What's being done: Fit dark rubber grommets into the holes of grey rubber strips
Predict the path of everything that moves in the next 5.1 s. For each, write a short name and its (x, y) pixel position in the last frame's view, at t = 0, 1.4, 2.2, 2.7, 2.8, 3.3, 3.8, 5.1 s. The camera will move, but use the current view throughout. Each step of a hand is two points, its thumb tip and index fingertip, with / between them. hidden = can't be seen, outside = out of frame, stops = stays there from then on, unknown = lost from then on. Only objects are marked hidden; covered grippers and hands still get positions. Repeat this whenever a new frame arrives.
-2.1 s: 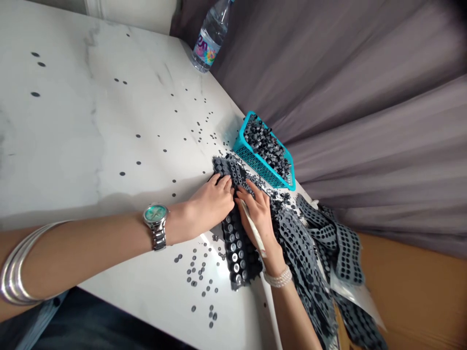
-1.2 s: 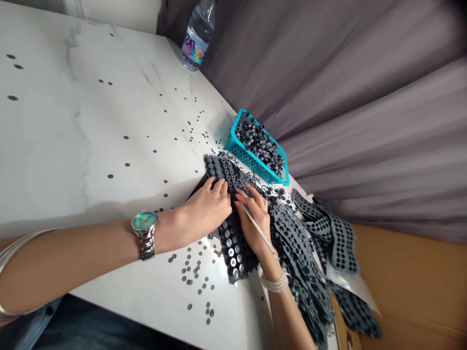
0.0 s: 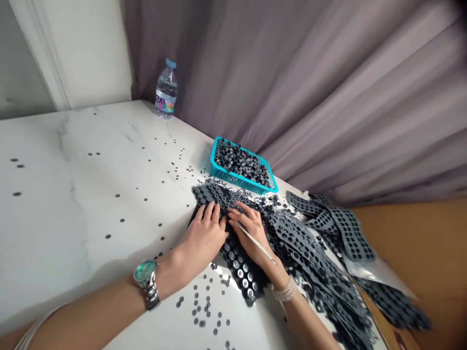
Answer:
white pen-shaped tool: (255, 242) (263, 252) (248, 257) (261, 254) (259, 255) (253, 260) (264, 249) (282, 242)
left hand: (225, 229)/(224, 214) (231, 239)/(229, 223) (231, 242)/(230, 225) (232, 243)/(229, 225) (232, 243)/(229, 226) (231, 243)/(229, 225) (232, 243)/(230, 225) (240, 226)/(236, 222)
right hand: (232, 220)/(227, 217) (238, 227)/(233, 223) (236, 222)/(230, 221) (237, 230)/(232, 223) (235, 230)/(229, 224) (233, 230)/(227, 227) (242, 224)/(236, 219) (257, 224)/(251, 226)

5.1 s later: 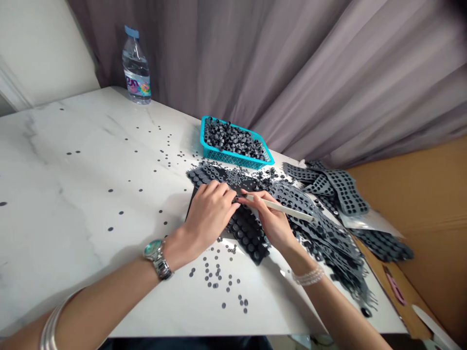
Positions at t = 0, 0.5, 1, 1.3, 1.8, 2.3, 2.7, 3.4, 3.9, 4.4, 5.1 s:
white pen-shaped tool: (279, 208) (281, 206) (266, 232) (262, 232) (256, 224) (269, 239) (260, 241) (275, 249) (282, 248) (270, 243) (277, 251)
left hand: (237, 201)/(235, 198) (192, 164)/(190, 164) (241, 226)/(233, 214) (241, 226)/(233, 211) (240, 227)/(234, 209) stops
right hand: (255, 196)/(249, 199) (257, 192)/(251, 197) (240, 211)/(235, 207) (238, 211)/(233, 206) (246, 198)/(239, 195) (244, 216)/(238, 213) (245, 211)/(237, 210) (249, 222)/(242, 219) (253, 218)/(247, 216) (252, 212)/(246, 210) (249, 223)/(244, 220)

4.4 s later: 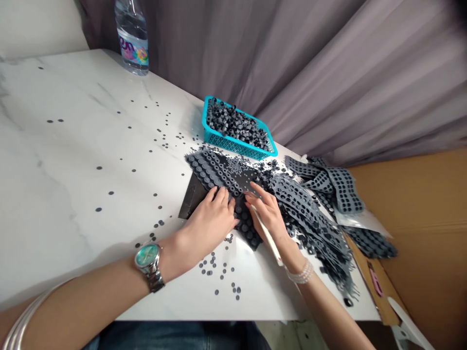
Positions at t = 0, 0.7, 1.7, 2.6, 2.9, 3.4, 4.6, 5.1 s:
white pen-shaped tool: (267, 235) (273, 243) (280, 250) (292, 247) (287, 259) (272, 256) (293, 259) (290, 269)
left hand: (237, 218)/(233, 199) (237, 220)/(235, 197) (243, 228)/(243, 211) (244, 228)/(244, 211) (243, 228)/(244, 212) (243, 228)/(243, 213) (242, 228)/(245, 213) (241, 229)/(251, 218)
right hand: (252, 203)/(246, 201) (248, 213)/(242, 210) (254, 219)/(248, 216) (264, 217)/(258, 212) (258, 225)/(253, 222) (266, 217)/(256, 209) (277, 219)/(271, 212) (263, 231)/(258, 228)

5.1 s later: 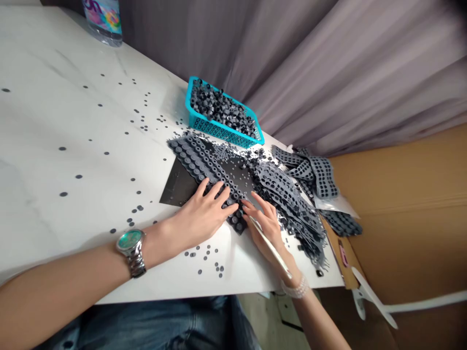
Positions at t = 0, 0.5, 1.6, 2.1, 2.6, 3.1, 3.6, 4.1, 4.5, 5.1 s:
white pen-shaped tool: (271, 247) (270, 229) (264, 244) (279, 266) (281, 235) (286, 223) (241, 172) (237, 180) (231, 181) (226, 181)
grey rubber strip with rows of grommets: (215, 181) (215, 181) (214, 181) (213, 180) (214, 181) (217, 183) (231, 198) (234, 205) stops
left hand: (226, 214)/(236, 203) (224, 214)/(235, 205) (223, 216)/(238, 211) (221, 216)/(238, 210) (219, 216)/(238, 210) (221, 198)/(226, 177) (224, 201)/(223, 178) (223, 199)/(212, 171) (224, 199)/(211, 172) (224, 202)/(211, 172)
right hand: (248, 215)/(243, 212) (258, 202)/(251, 196) (260, 211)/(253, 204) (257, 228)/(251, 224) (272, 213)/(266, 206) (262, 191)/(260, 187) (213, 155)/(207, 153) (213, 165)/(206, 162) (210, 166)/(203, 162) (211, 158)/(204, 156)

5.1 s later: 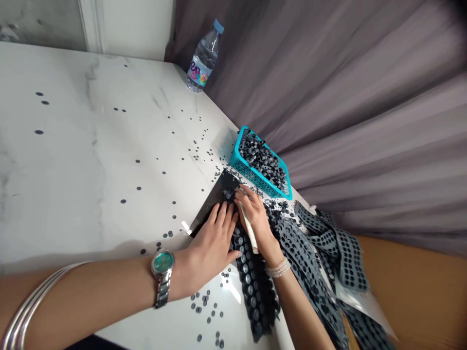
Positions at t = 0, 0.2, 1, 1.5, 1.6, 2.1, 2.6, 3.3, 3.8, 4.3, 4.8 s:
white pen-shaped tool: (249, 228) (268, 218) (254, 233) (266, 222) (268, 232) (260, 240) (264, 226) (253, 241) (273, 230) (265, 248) (265, 220)
left hand: (240, 251)/(237, 213) (239, 252)/(237, 213) (241, 252)/(235, 216) (240, 254)/(240, 216) (240, 257)/(243, 222) (241, 263)/(241, 228) (242, 265)/(242, 228) (243, 266)/(240, 229) (243, 268)/(248, 233) (244, 279)/(248, 243) (244, 282)/(250, 244)
right hand: (241, 199)/(235, 195) (251, 194)/(246, 189) (235, 208)/(226, 202) (245, 198)/(241, 193) (246, 207)/(241, 201) (241, 213)/(234, 207) (247, 200)/(242, 194) (239, 209)/(231, 204) (251, 205)/(246, 199) (244, 220)/(238, 213) (250, 198)/(245, 192)

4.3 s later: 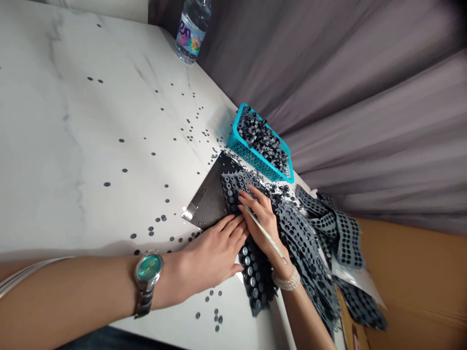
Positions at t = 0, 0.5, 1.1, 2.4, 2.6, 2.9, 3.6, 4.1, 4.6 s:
white pen-shaped tool: (265, 233) (266, 205) (262, 239) (277, 243) (272, 244) (266, 242) (272, 248) (263, 246) (282, 219)
right hand: (243, 206)/(237, 199) (250, 183)/(244, 176) (239, 208)/(230, 202) (250, 210)/(244, 204) (247, 215)/(241, 210) (245, 211)/(239, 206) (246, 216)/(239, 209) (242, 213)/(232, 207) (255, 191)/(250, 185)

